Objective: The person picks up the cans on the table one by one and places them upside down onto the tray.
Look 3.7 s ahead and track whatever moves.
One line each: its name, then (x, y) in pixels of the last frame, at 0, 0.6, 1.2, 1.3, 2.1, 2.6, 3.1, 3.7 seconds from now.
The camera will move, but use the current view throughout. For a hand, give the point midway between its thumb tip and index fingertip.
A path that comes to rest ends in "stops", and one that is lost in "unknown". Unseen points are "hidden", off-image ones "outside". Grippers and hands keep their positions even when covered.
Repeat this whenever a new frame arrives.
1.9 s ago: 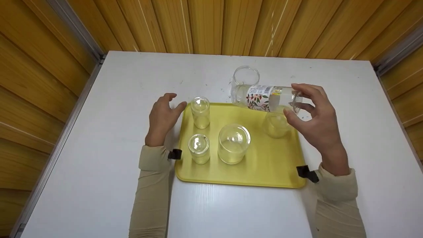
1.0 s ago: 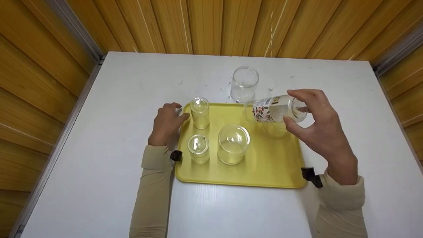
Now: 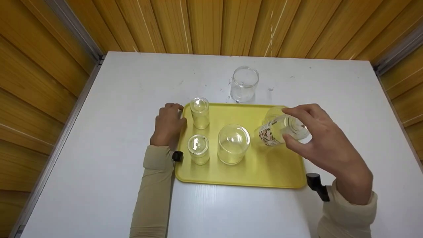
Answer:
tall clear jar with floral label: (281, 131) (284, 142) (289, 146) stops
right hand: (289, 126) (289, 135) (293, 139) (293, 139) (294, 141) (295, 137) (298, 131) (289, 95)

